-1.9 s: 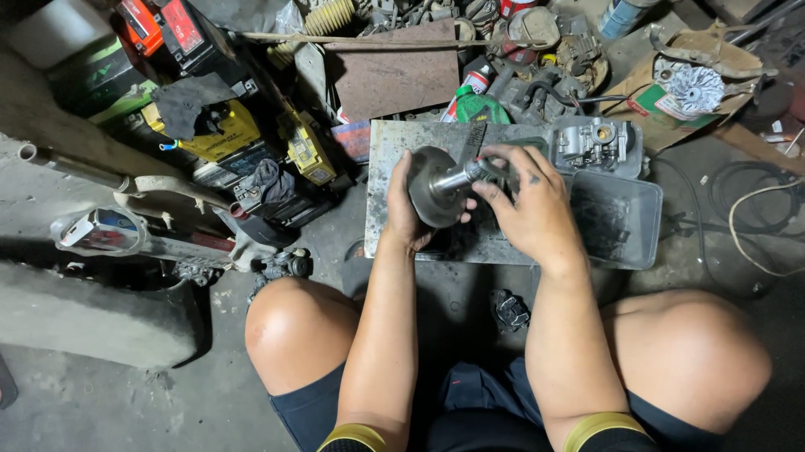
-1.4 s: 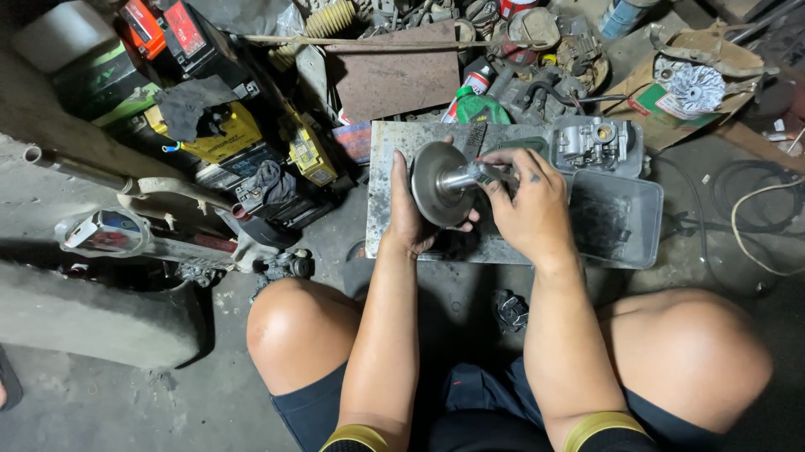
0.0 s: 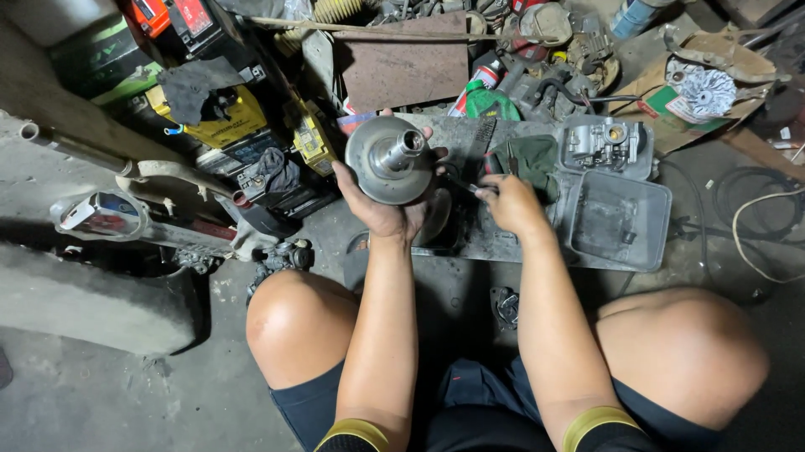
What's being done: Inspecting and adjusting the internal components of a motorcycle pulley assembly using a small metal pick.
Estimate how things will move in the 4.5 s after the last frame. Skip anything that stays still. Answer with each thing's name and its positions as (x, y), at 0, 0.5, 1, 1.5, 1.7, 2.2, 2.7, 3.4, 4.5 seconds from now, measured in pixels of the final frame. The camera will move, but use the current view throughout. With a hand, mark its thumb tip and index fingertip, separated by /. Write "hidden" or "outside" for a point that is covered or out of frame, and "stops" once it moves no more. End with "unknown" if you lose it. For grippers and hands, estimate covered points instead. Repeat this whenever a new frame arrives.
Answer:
steel pulley half with shaft: (391, 159) (393, 160) (395, 160) (397, 160) (398, 161) (386, 162) (397, 164) (413, 165) (435, 183)
small thin gray cleaning brush: (469, 187) (462, 191) (467, 195) (467, 198) (470, 185) (498, 165) (473, 178) (481, 185) (503, 187)
left hand: (331, 158)/(386, 129) (333, 159)/(400, 136) (336, 157)/(400, 129) (339, 159)/(400, 120) (335, 159)/(401, 124) (328, 165)/(379, 118) (342, 163)/(392, 117) (359, 151)/(417, 122) (387, 155)/(461, 148)
right hand: (482, 192)/(482, 183) (476, 196)/(480, 189) (472, 197)/(480, 187) (473, 199)/(478, 193) (476, 189)/(480, 184) (499, 168)/(492, 180) (495, 190)/(485, 187) (499, 195)/(498, 191) (519, 193)/(516, 191)

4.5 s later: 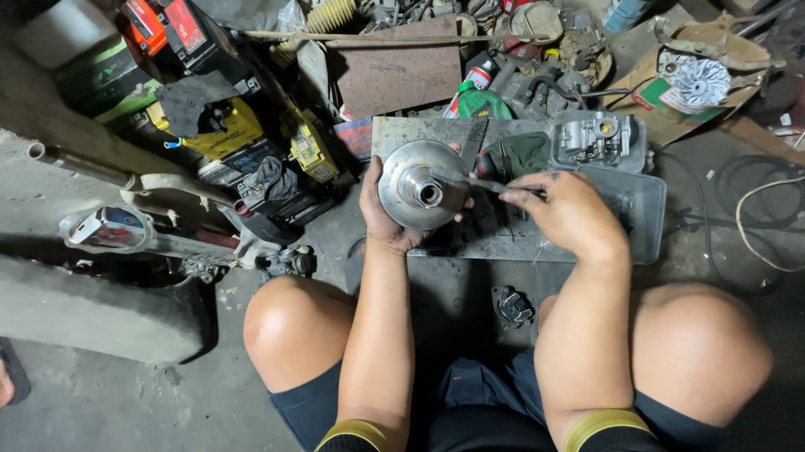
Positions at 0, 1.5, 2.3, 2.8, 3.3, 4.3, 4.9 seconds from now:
steel pulley half with shaft: (424, 185) (439, 193) (449, 201) (439, 196) (411, 180) (387, 169) (388, 170)
small thin gray cleaning brush: (492, 186) (491, 179) (469, 197) (493, 186) (480, 193) (459, 184) (451, 193)
left hand: (376, 159)/(449, 149) (396, 147)/(465, 161) (399, 156)/(468, 176) (384, 149)/(464, 169) (349, 162)/(438, 143) (334, 165)/(396, 128) (334, 176)/(384, 135)
right hand: (507, 191)/(505, 190) (502, 185)/(500, 186) (493, 203)/(493, 200) (508, 193)/(509, 191) (500, 196)/(498, 192) (478, 195)/(474, 192) (470, 203)/(468, 199)

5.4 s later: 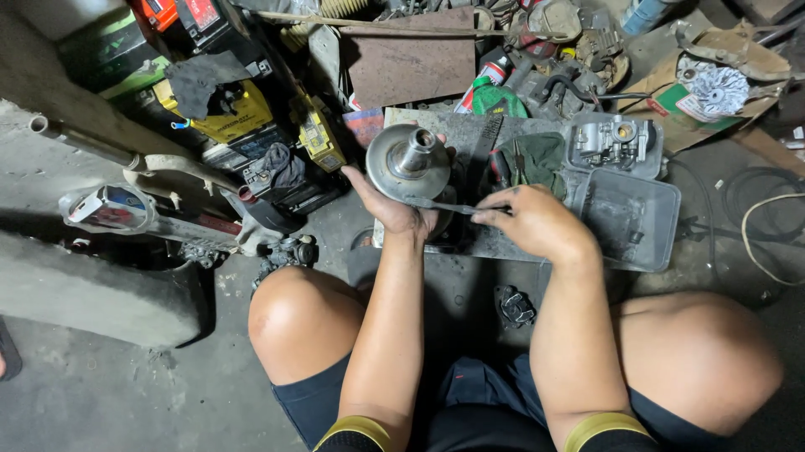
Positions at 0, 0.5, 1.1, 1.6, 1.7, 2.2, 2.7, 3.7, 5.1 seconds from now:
steel pulley half with shaft: (409, 162) (431, 167) (432, 166) (431, 166) (433, 166) (427, 165) (428, 166) (440, 167) (439, 175)
small thin gray cleaning brush: (460, 208) (462, 187) (456, 179) (455, 196) (457, 184) (452, 184) (450, 178) (461, 172) (515, 135)
left hand: (348, 168)/(405, 135) (366, 160)/(419, 135) (368, 152)/(424, 126) (371, 156)/(437, 128) (377, 155)/(440, 130) (386, 161)/(435, 125) (415, 182)/(411, 127) (440, 192)/(421, 121) (377, 175)/(454, 130)
right hand: (478, 210)/(475, 206) (474, 195)/(468, 189) (473, 191)/(468, 186) (478, 203)/(474, 199) (478, 192)/(474, 186) (474, 205)/(467, 203) (469, 206)/(466, 201) (483, 192)/(478, 184) (501, 171)/(508, 172)

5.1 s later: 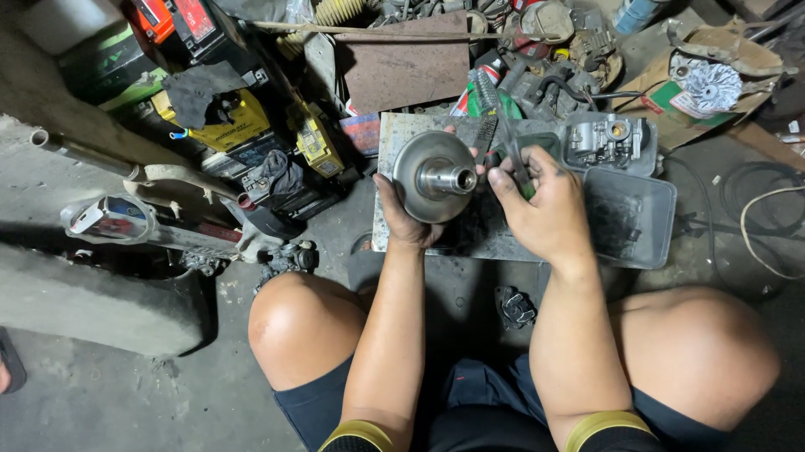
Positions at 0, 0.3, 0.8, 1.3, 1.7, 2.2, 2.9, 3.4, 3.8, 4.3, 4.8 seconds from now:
steel pulley half with shaft: (435, 177) (442, 178) (453, 181) (449, 187) (445, 184) (450, 186) (443, 180) (434, 175) (435, 176) (443, 197) (435, 185)
small thin gray cleaning brush: (508, 136) (499, 144) (477, 164) (496, 182) (500, 171) (494, 161) (497, 158) (483, 180) (483, 178) (514, 176) (497, 212)
left hand: (373, 179)/(449, 133) (392, 177)/(454, 134) (392, 166)/(457, 128) (374, 158)/(469, 136) (371, 162)/(460, 133) (394, 165)/(452, 145) (391, 174)/(453, 132) (361, 170)/(437, 119) (358, 164)/(439, 118) (358, 161)/(474, 142) (349, 158)/(454, 131)
right hand: (496, 172)/(502, 172) (487, 180)/(497, 173) (495, 181)/(497, 174) (518, 189)/(512, 181) (518, 174)/(513, 174) (513, 171)/(507, 169) (516, 172)/(510, 175) (500, 181)/(493, 179) (501, 179)/(494, 179) (533, 176)/(526, 175) (521, 210)/(515, 209)

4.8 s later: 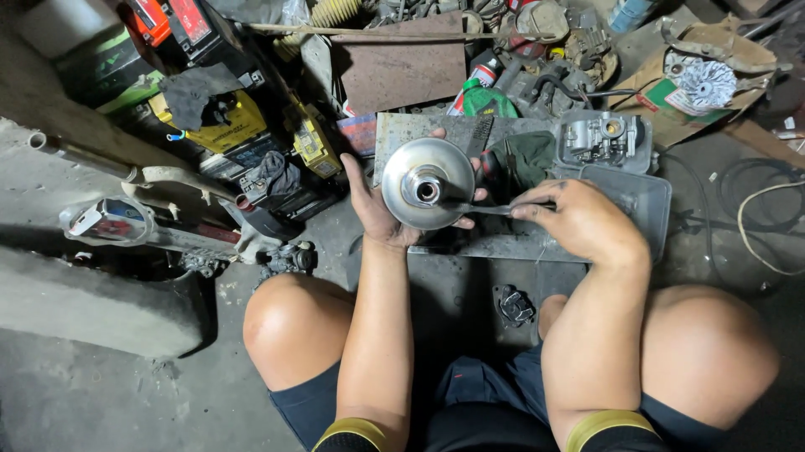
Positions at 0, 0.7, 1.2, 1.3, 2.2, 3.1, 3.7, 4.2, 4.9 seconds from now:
steel pulley half with shaft: (428, 183) (412, 171) (400, 167) (401, 165) (415, 174) (443, 188) (402, 168) (389, 165) (379, 166)
small thin gray cleaning brush: (491, 210) (472, 206) (475, 185) (460, 196) (480, 175) (495, 176) (470, 187) (465, 178) (457, 185)
left hand: (342, 157)/(446, 130) (337, 159)/(411, 120) (333, 164)/(392, 118) (332, 167)/(390, 119) (340, 161)/(414, 119) (373, 156)/(465, 138) (337, 163)/(399, 119) (328, 172)/(371, 124) (322, 180)/(353, 134)
right hand: (514, 207)/(509, 207) (487, 206)/(487, 205) (490, 187)/(487, 187) (480, 196)/(476, 197) (498, 177)/(492, 179) (499, 175)/(497, 177) (493, 189)/(489, 190) (481, 183)/(479, 184) (467, 190)/(466, 184)

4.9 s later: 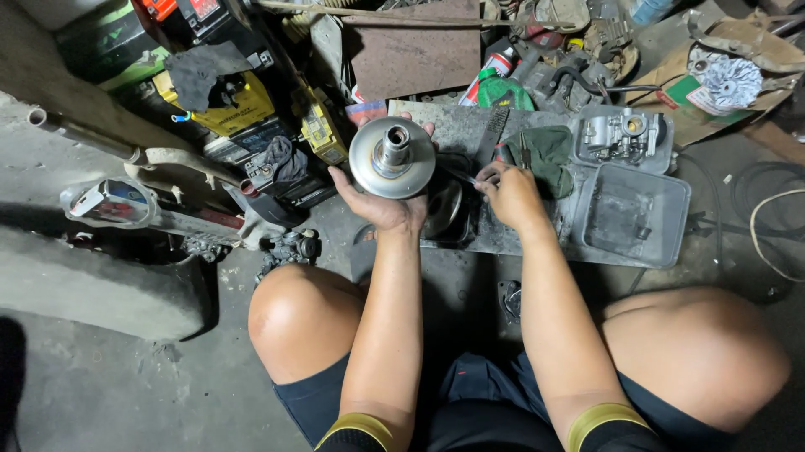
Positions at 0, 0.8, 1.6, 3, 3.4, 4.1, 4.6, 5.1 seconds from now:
steel pulley half with shaft: (392, 157) (398, 154) (396, 155) (416, 158) (431, 163) (459, 183) (466, 194) (467, 201)
small thin gray cleaning brush: (469, 178) (471, 186) (476, 157) (480, 181) (501, 163) (507, 165) (508, 183) (483, 197)
left hand: (333, 169)/(367, 122) (335, 164)/(372, 116) (332, 166)/(372, 116) (348, 165)/(400, 115) (360, 152)/(428, 109) (389, 147)/(482, 133) (409, 137)/(489, 152) (413, 139)/(478, 154)
right hand: (479, 184)/(479, 178) (480, 187)/(479, 182) (491, 173)/(489, 175) (503, 182)/(498, 182) (514, 165)/(509, 166) (509, 169)/(508, 167) (511, 176)/(515, 174) (504, 201)/(506, 195)

